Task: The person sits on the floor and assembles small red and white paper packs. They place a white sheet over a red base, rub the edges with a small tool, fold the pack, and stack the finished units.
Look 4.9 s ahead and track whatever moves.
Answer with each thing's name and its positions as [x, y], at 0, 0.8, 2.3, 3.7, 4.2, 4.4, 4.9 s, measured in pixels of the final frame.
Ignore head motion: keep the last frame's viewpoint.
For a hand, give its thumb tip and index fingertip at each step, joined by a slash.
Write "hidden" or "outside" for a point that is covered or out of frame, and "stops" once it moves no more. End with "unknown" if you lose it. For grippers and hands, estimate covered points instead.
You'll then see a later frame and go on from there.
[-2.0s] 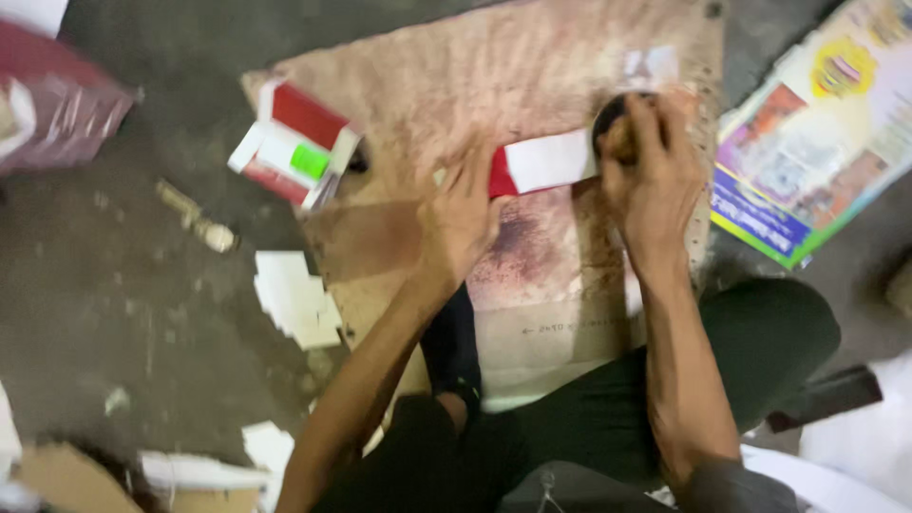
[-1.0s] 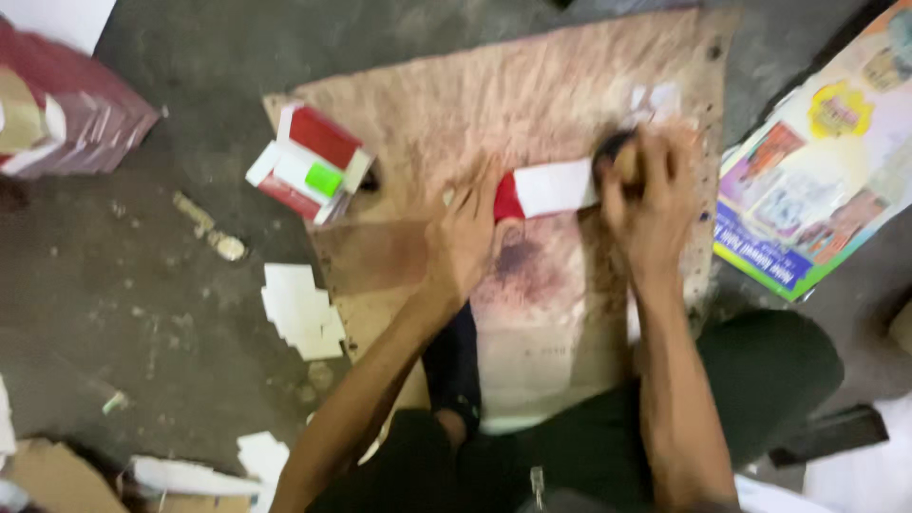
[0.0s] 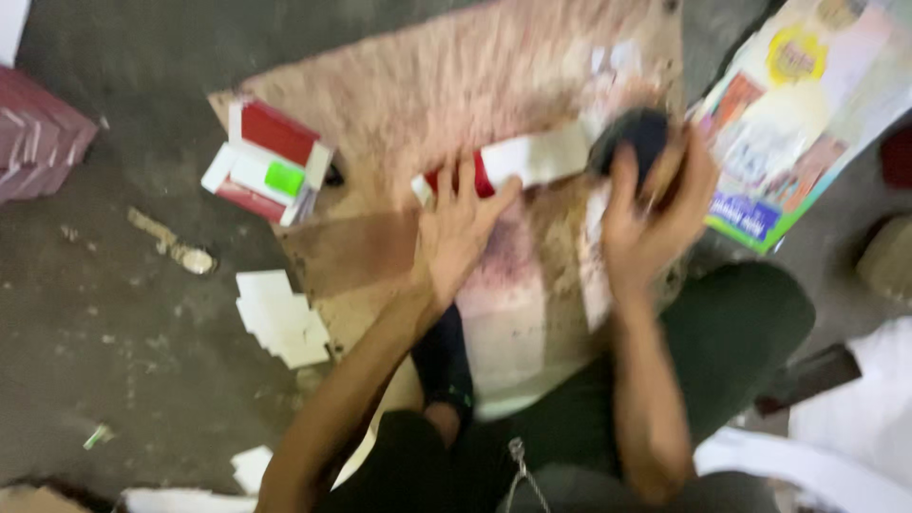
round black rubbing tool with wooden knob: [641, 150] [589, 181] [757, 171] stops
long red and white paper pack: [496, 167] [496, 167] [506, 253] [343, 137] [171, 80] stops
long red and white paper pack: hidden hidden [554, 178] [483, 113] [291, 11] stops
bunch of red and white pack blanks: [276, 133] [276, 133] [276, 133] [276, 133] [276, 133] [102, 146] [288, 162]
pile of pack blanks with green block: [264, 181] [264, 181] [264, 181] [264, 181] [264, 181] [269, 209] [291, 182]
left hand: [480, 205]/[517, 177] [509, 203]/[474, 143] [506, 264]/[476, 199] [369, 165]/[345, 144] [198, 128]/[109, 114] [263, 220]/[211, 201] [320, 228]/[270, 208]
right hand: [612, 168]/[658, 134] [562, 196]/[605, 164] [530, 244]/[528, 226] [502, 123]/[499, 121] outside [233, 164]/[219, 101] [373, 143]/[365, 99]

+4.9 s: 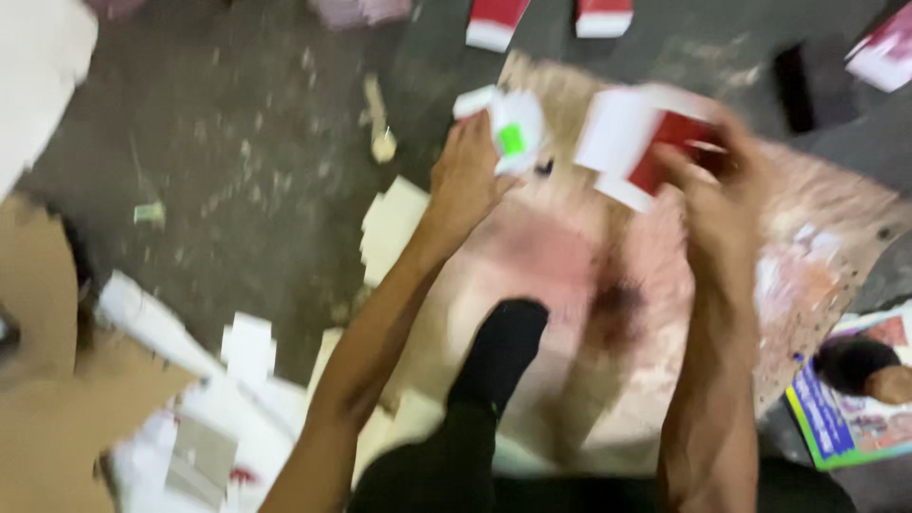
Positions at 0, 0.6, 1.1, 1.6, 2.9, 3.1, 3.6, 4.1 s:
bunch of red and white pack blanks: [648, 143] [591, 296] [598, 291] [592, 285] [576, 307] [570, 298] [581, 314] [617, 319]
left hand: [507, 185]/[482, 141] [585, 298]/[611, 274] [591, 294]/[606, 275] [590, 293]/[594, 264] [598, 327]/[598, 298] [592, 314]/[590, 288] [573, 320]/[563, 292] [612, 322]/[612, 304]
right hand: [655, 164]/[677, 128] [611, 297]/[671, 284] [602, 304]/[633, 294] [584, 310]/[609, 291] [602, 336]/[600, 328] [626, 327]/[640, 321] [606, 335]/[614, 332] [641, 337]/[698, 348]

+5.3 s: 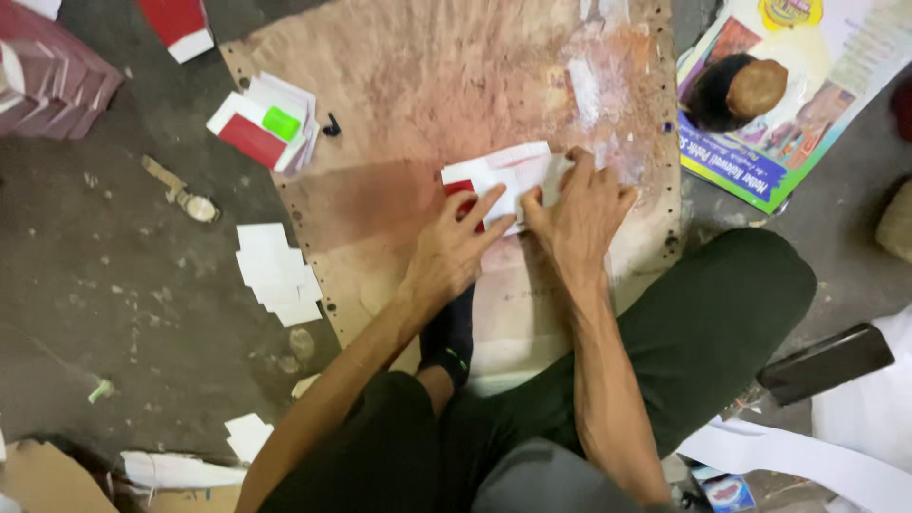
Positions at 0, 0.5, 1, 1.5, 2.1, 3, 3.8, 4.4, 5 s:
round black rubbing tool with wooden knob: [735, 91] [735, 91] [735, 91] [735, 91] [735, 91] [735, 91] [803, 61] [502, 180] [543, 172]
bunch of red and white pack blanks: [502, 188] [477, 177] [484, 170] [486, 169] [485, 172] [490, 160] stops
left hand: [476, 246]/[505, 210] [465, 245]/[496, 208] [460, 253]/[493, 208] [491, 219]/[495, 186] [493, 222]/[518, 170] [491, 221]/[516, 175] [508, 212]/[507, 181] [479, 226]/[458, 148] [471, 218]/[481, 164]
right hand: [526, 191]/[562, 152] [503, 192]/[548, 131] [507, 187]/[568, 123] [516, 183]/[559, 129] [534, 172]/[594, 122] [642, 113]/[742, 76] [790, 65]/[823, 70] [506, 198]/[535, 151] [533, 192]/[561, 157]

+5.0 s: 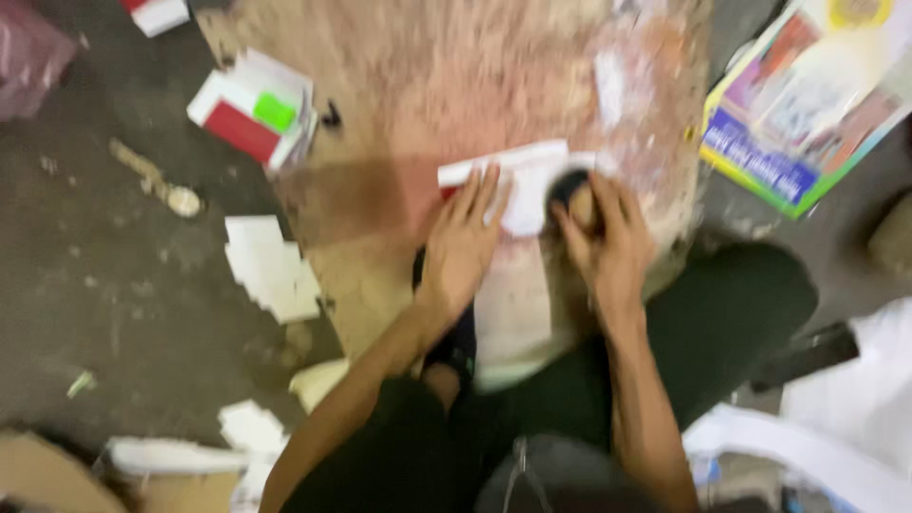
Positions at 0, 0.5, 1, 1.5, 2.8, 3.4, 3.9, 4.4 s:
round black rubbing tool with wooden knob: [576, 200] [624, 221] [541, 184] [582, 200] [566, 236] [677, 146] stops
bunch of red and white pack blanks: [519, 188] [519, 188] [519, 188] [519, 188] [519, 188] [542, 218] [555, 243] [582, 218]
left hand: [493, 235]/[512, 184] [491, 239]/[529, 193] [499, 254]/[495, 182] [498, 228]/[525, 176] [508, 230]/[501, 158] [494, 228]/[520, 198] [337, 256]/[316, 217] [502, 219]/[518, 163]
right hand: [564, 219]/[597, 189] [609, 226]/[632, 191] [533, 232]/[568, 201] [565, 207]/[602, 176] [547, 237]/[593, 217] [577, 234]/[614, 199] [523, 269]/[563, 200] [571, 249]/[620, 202]

